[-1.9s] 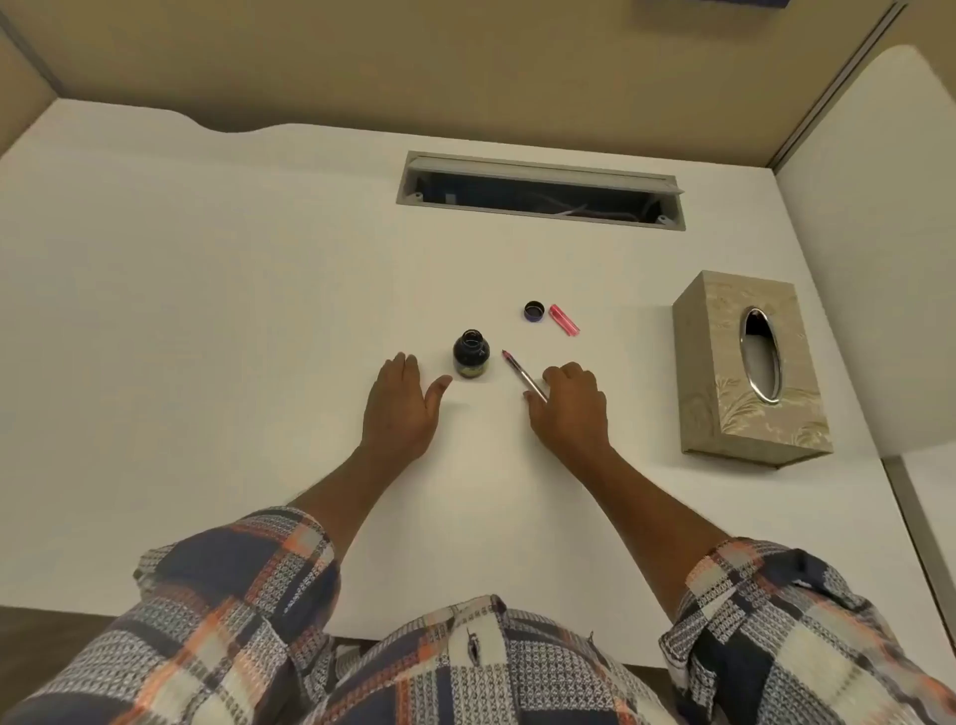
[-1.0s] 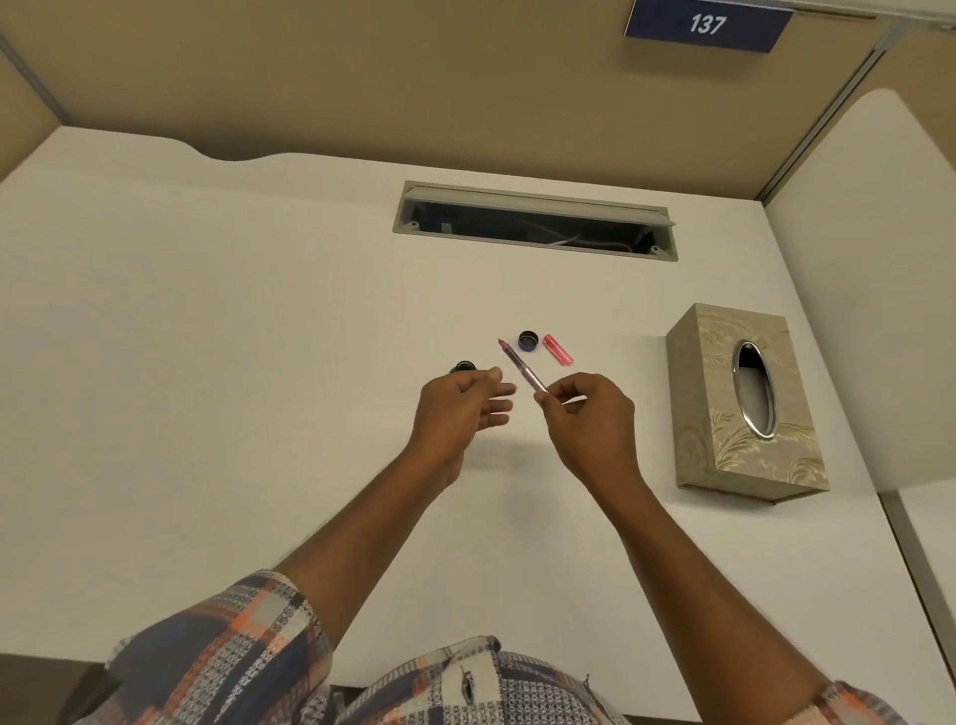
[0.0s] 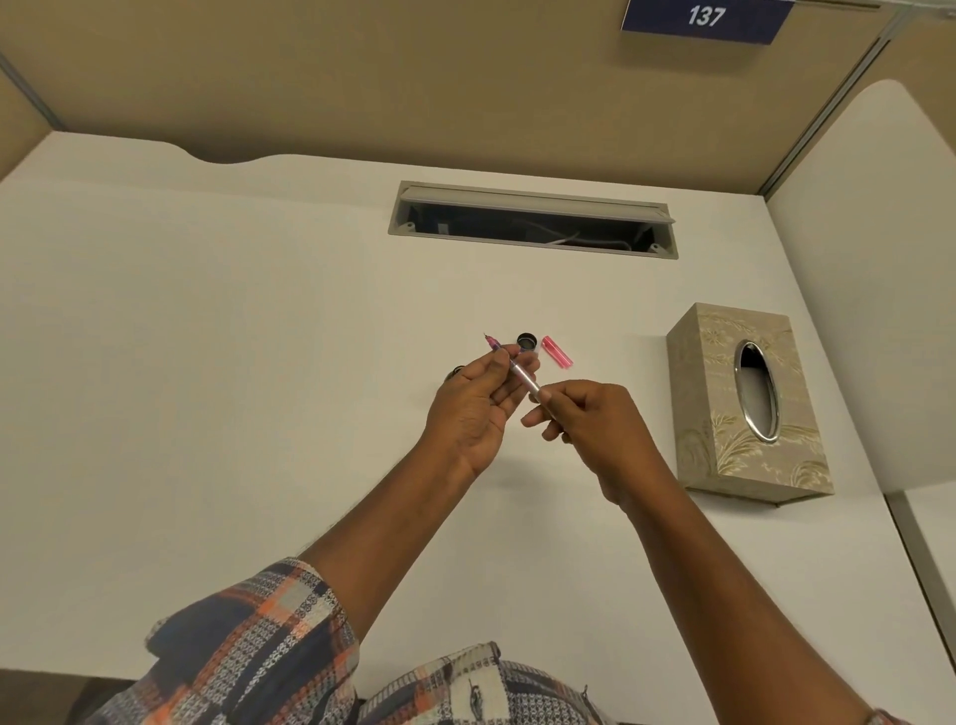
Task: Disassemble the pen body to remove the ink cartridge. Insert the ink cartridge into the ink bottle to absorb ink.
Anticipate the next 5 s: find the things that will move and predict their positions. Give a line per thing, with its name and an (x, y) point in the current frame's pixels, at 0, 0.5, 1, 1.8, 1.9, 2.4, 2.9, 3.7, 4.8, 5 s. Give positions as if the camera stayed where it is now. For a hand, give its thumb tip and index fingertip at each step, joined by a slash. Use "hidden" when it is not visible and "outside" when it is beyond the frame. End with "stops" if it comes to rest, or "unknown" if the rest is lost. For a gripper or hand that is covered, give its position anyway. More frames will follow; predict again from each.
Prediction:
pink-tipped fountain pen with red ink converter: (512, 363) (521, 365) (526, 371) (535, 376) (538, 377) (534, 377) (518, 362) (475, 369) stops
metallic pink pen barrel: (533, 386) (544, 387) (560, 402) (568, 407) (564, 407) (569, 412) (598, 413) (547, 411) (547, 420) (545, 419)
left hand: (503, 355)/(521, 350) (509, 356)/(526, 352) (516, 362)/(531, 357) (523, 362)/(541, 360) (524, 364)/(538, 360) (516, 358)/(531, 355) (497, 343)/(508, 338) (450, 353)/(464, 347) stops
right hand: (545, 389)/(529, 403) (542, 391)/(550, 401) (576, 392)/(569, 406) (586, 397)/(570, 412) (580, 411)/(569, 417) (583, 417)/(573, 422) (602, 427)/(605, 419) (545, 417)/(545, 408) (533, 418)/(548, 406) (531, 419)/(547, 407)

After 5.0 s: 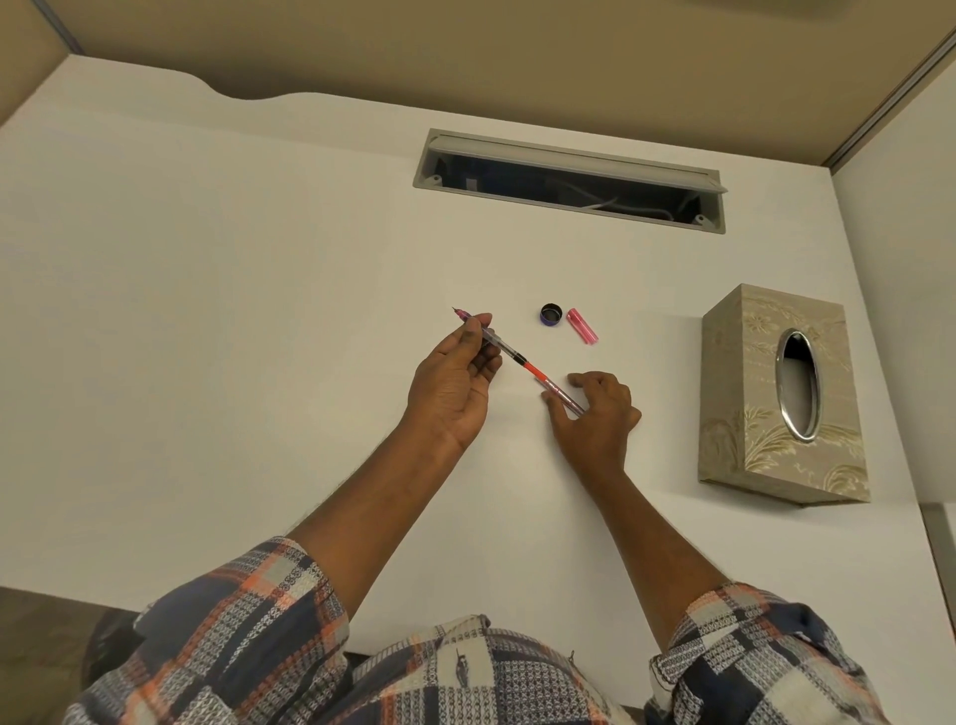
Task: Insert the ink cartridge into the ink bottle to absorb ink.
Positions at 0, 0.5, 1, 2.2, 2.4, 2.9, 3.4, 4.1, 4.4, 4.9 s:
left hand: (474, 324)/(491, 318) (474, 325)/(491, 321) (491, 336)/(504, 330) (468, 360)/(453, 328) (487, 357)/(479, 322) (499, 359)/(491, 327) (494, 351)/(489, 338) stops
right hand: (549, 395)/(566, 383) (542, 398)/(565, 384) (589, 364)/(588, 354) (534, 355)/(532, 346) (531, 345)/(528, 335) (512, 332)/(512, 319) (502, 332)/(504, 321) (492, 333)/(491, 322) (493, 332)/(493, 320) (513, 307)/(510, 301)

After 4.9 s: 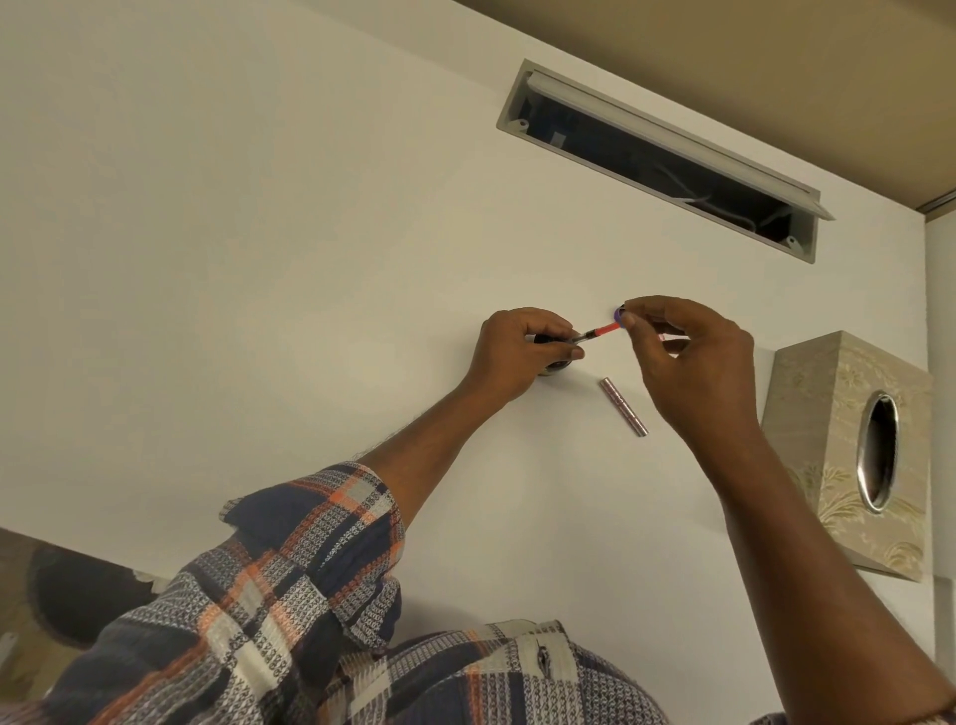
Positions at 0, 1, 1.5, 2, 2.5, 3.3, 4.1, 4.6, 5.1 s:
right hand: (632, 315)/(626, 307) (606, 322)/(608, 314) (611, 322)/(606, 332) (615, 327)/(608, 332) (618, 329)/(611, 329) (613, 323)/(609, 332) (615, 320)/(610, 336) (618, 328)/(609, 322) (610, 322)/(612, 312)

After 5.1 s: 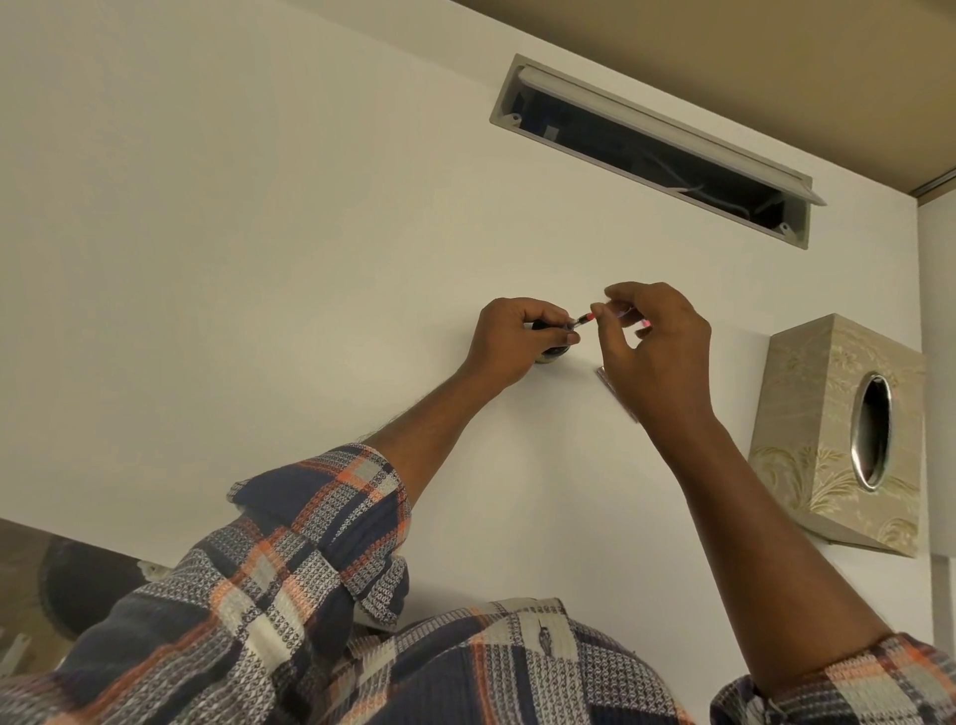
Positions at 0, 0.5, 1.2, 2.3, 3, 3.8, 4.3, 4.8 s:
right hand: (605, 309)/(606, 299) (598, 305)/(604, 313) (602, 314)/(604, 304) (601, 316)/(603, 306) (608, 315)/(601, 311) stops

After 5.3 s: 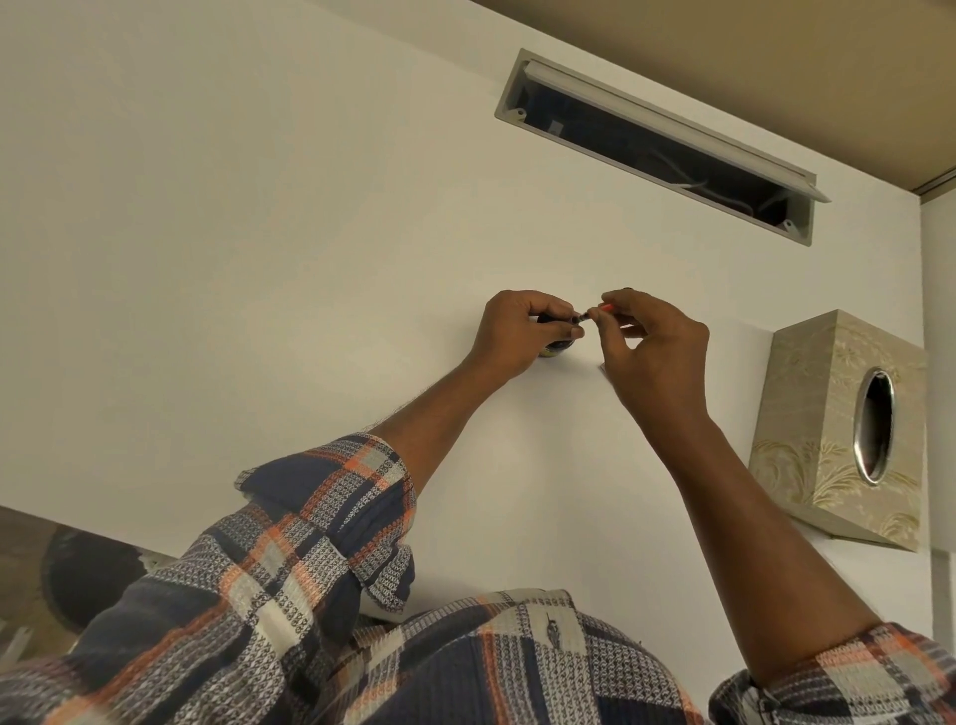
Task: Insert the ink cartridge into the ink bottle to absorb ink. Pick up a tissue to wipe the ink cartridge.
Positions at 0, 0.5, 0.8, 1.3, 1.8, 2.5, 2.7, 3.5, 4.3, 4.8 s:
pink-tipped fountain pen with red ink converter: (578, 318) (583, 314) (596, 315) (630, 321) (645, 337) (672, 333) (694, 340) (706, 361) (715, 372) (714, 377)
white tissue: hidden hidden hidden hidden hidden hidden hidden (870, 436) (848, 430) (925, 411)
left hand: (576, 332)/(573, 321) (580, 340)/(576, 306) (569, 335)/(553, 297) (532, 345)/(530, 355) (590, 401)/(584, 407) (667, 334)/(661, 330) (688, 335)/(698, 331) (687, 343)/(708, 345) (701, 350)/(718, 357) (700, 356)/(716, 361)
right hand: (602, 312)/(605, 302) (614, 305)/(614, 299) (638, 304)/(637, 302) (680, 322)/(676, 326) (680, 352)/(680, 351) (708, 374)/(699, 368) (722, 383)/(709, 376) (894, 433)/(883, 419) (861, 433)/(838, 425) outside

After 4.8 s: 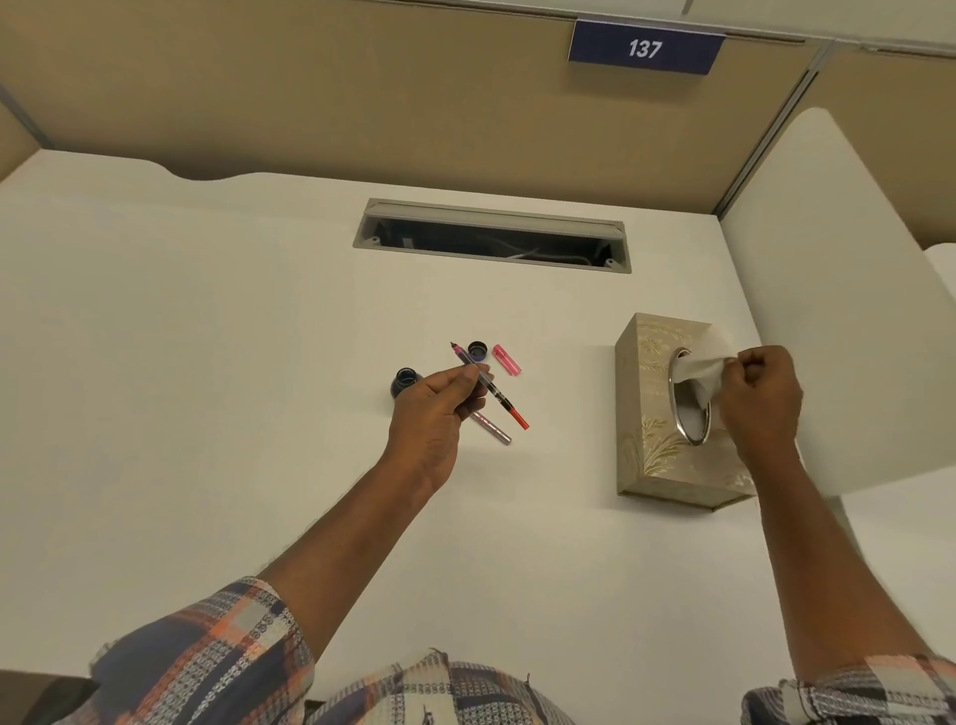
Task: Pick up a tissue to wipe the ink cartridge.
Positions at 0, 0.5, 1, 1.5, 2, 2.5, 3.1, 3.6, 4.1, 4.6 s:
pink-tipped fountain pen with red ink converter: (490, 384) (488, 387) (474, 395) (464, 404) (454, 422) (472, 440) (512, 452) (532, 460) (543, 474) (535, 473)
white tissue: (705, 371) (756, 339) (667, 358) (572, 358) (521, 394) (499, 387) (516, 389) (511, 397) (535, 392) (558, 391)
left hand: (472, 371)/(487, 371) (468, 372)/(483, 371) (457, 378)/(473, 379) (445, 386)/(461, 387) (438, 403)/(454, 405) (460, 417)/(476, 421) (505, 429)/(522, 435) (527, 437)/(542, 448) (541, 453)/(558, 460) (531, 448)/(550, 455)
right hand: (741, 362)/(741, 361) (855, 307)/(868, 298) (742, 335)/(748, 329) (577, 359)/(588, 346) (565, 380)/(546, 364) (506, 389)/(514, 359) (522, 390)/(531, 388) (552, 404)/(530, 397) (571, 399)/(556, 392) (573, 407)/(570, 390)

